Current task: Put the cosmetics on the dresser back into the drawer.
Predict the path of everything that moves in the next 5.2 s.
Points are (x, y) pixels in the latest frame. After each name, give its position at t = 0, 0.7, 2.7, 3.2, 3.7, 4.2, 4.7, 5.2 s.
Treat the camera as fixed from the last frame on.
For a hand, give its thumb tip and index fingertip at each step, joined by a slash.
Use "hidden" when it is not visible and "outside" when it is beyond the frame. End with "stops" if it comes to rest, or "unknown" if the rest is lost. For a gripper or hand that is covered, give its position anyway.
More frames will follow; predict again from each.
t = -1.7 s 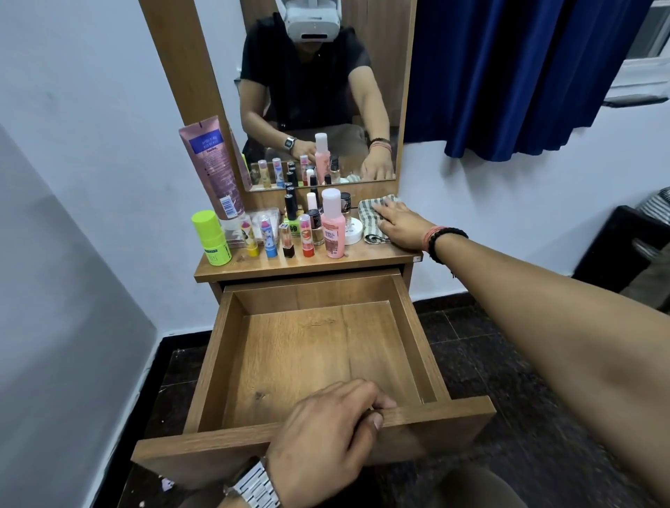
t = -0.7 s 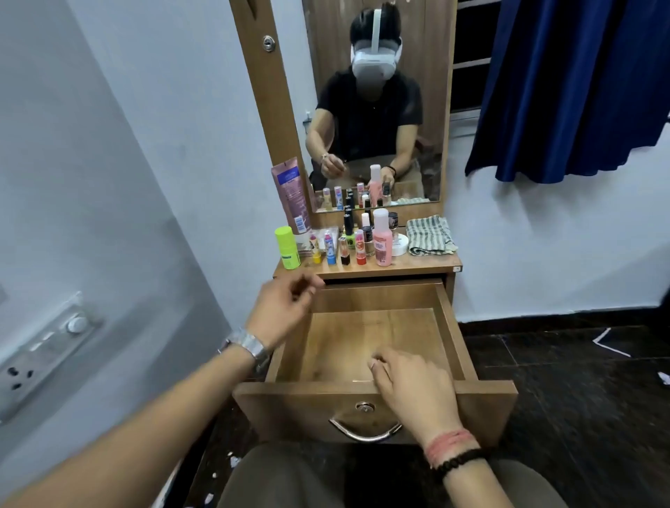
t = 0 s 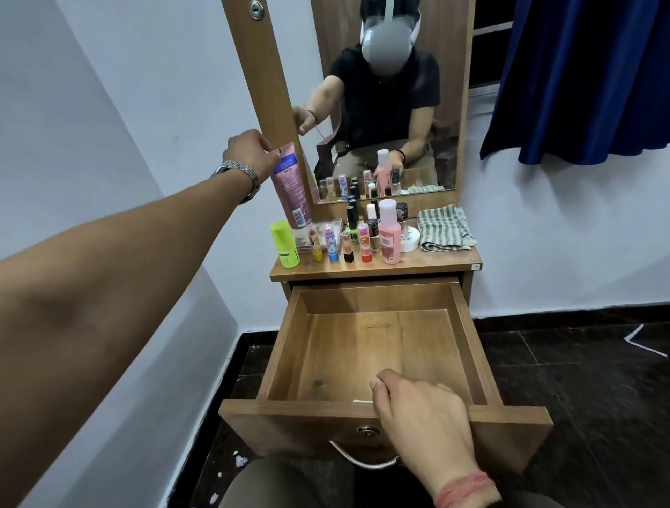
pink Vaseline lotion tube: (292, 191) (273, 154) (440, 310) (436, 310) (433, 310) (428, 310) (430, 308) (445, 305)
clear flat plastic case: (322, 233) (322, 233) hidden (309, 234) (307, 234) (298, 236) (203, 241) (253, 307)
left hand: (283, 148)/(268, 148) (231, 104)/(237, 107) unknown
right hand: (374, 370)/(381, 384) (372, 369)/(371, 362) (398, 338)/(451, 286) (395, 341)/(444, 288) (396, 341)/(443, 291) (394, 346)/(436, 293) (399, 343)/(437, 291) (409, 335)/(455, 289)

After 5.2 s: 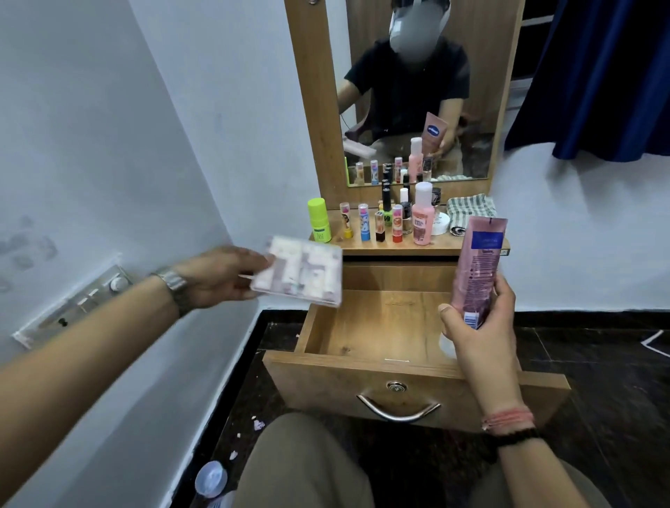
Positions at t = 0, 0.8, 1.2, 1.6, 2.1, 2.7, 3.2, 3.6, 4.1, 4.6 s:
pink Vaseline lotion tube: (476, 281) (486, 282) (486, 282) (481, 281) (478, 281) (474, 283) (464, 292) (431, 303) (400, 307) (383, 334)
clear flat plastic case: (299, 270) (382, 325) (401, 332) (392, 328) (378, 309) (373, 297) (380, 299) stops
left hand: (272, 263)/(274, 264) (352, 320)/(351, 285) (391, 354)/(413, 325) (380, 349)/(404, 334) (370, 332)/(395, 317) (377, 318)/(395, 311) (404, 320)/(425, 276) (437, 332)/(433, 280) (398, 331)/(399, 276) (379, 347)/(390, 305)
right hand: (442, 304)/(489, 265) (445, 305)/(491, 269) (443, 307)/(488, 270) (442, 307)/(485, 271) (439, 307)/(482, 269) (439, 310)/(478, 273) (430, 329)/(459, 286) (412, 337)/(420, 287) (429, 337)/(437, 279) (455, 337)/(449, 279)

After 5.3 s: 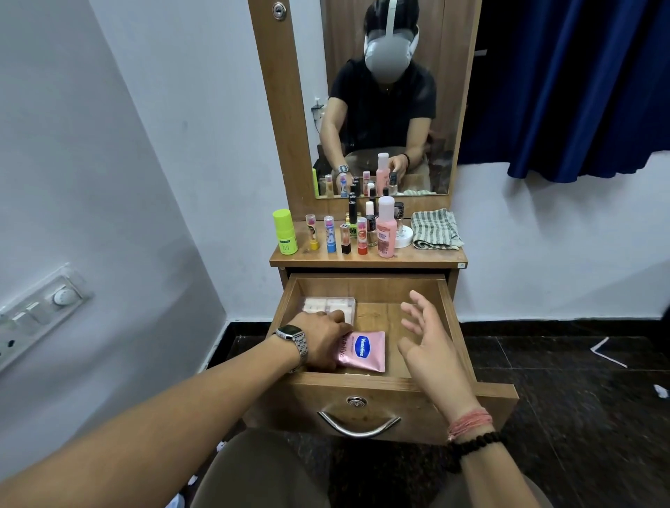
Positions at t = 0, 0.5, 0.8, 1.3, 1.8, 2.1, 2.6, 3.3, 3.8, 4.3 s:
lime green bottle: (285, 231) (285, 231) (285, 231) (285, 231) (285, 231) (285, 231) (286, 230) (284, 234) (322, 272) (365, 302)
left hand: (346, 361)/(355, 323) (348, 363)/(357, 327) (347, 364)/(357, 330) (339, 340)/(350, 312) (298, 236)/(303, 226) (287, 227)/(285, 204) (288, 233)/(288, 199) (288, 235)/(283, 211) (326, 278)/(326, 250) (361, 308)/(365, 286)
right hand: (403, 340)/(409, 290) (401, 338)/(409, 290) (400, 337)/(408, 290) (403, 336)/(408, 288) (401, 335)/(408, 289) (402, 335)/(409, 290) (403, 336)/(407, 292) (401, 335)/(407, 290) (409, 334)/(416, 289) (408, 339)/(407, 305)

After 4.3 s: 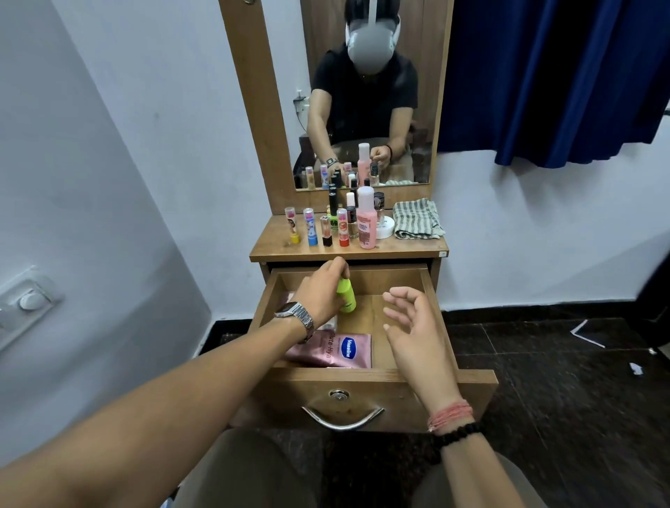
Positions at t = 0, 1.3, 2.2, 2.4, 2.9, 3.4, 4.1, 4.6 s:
pink bottle with white cap: (366, 218) (368, 220) (324, 274) (305, 294) (317, 316) (284, 361) (307, 363) (307, 365)
left hand: (343, 300)/(346, 278) (363, 192)/(374, 184) (316, 273)/(313, 257) (299, 297)/(292, 282) (289, 325)/(285, 315) (275, 366)/(284, 351) (289, 356)/(294, 356) (302, 337)/(295, 328)
right hand: (389, 329)/(387, 295) (387, 324)/(385, 294) (396, 318)/(400, 288) (393, 317)/(398, 287) (393, 317)/(397, 288) (391, 318)/(395, 288) (384, 316)/(384, 294) (384, 316)/(384, 292)

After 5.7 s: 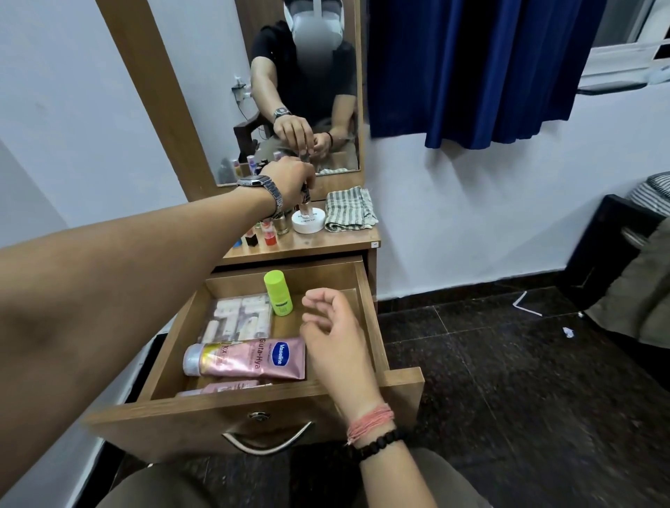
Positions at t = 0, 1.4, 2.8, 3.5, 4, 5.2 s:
small beige bottle with dark cap: (305, 202) (297, 290) (297, 299) (296, 293) stops
round white jar: (309, 221) (309, 221) (309, 221) (309, 221) (314, 220) (247, 319)
left hand: (297, 188)/(308, 185) (298, 283)/(305, 271) (298, 281)/(303, 275) (304, 231)/(313, 212) (300, 241)/(324, 208) (248, 344)/(267, 295)
right hand: (303, 321)/(303, 295) (322, 307)/(328, 284) (322, 307)/(325, 284) (321, 312)/(324, 287) (323, 309)/(327, 286) (343, 300)/(347, 284)

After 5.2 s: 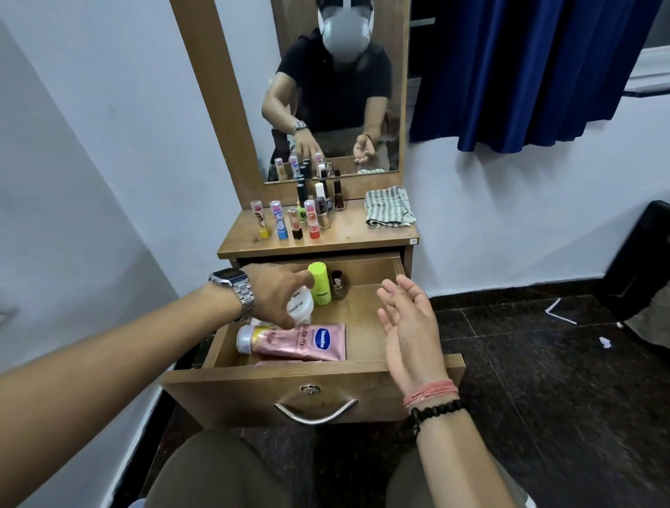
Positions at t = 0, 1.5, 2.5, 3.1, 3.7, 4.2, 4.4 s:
round white jar: (298, 304) (269, 295) stops
lip balm with yellow base: (261, 219) (261, 219) (261, 219) (261, 219) (258, 221) (266, 228) (295, 263)
left hand: (298, 326)/(313, 284) (260, 303)/(281, 278) (260, 290)/(272, 283) (254, 199)/(258, 186) (256, 212)/(263, 201) (265, 222)/(262, 216) (294, 259)/(293, 254)
right hand: (389, 290)/(393, 275) (377, 291)/(381, 274) (376, 291)/(381, 273) (373, 293)/(378, 274) stops

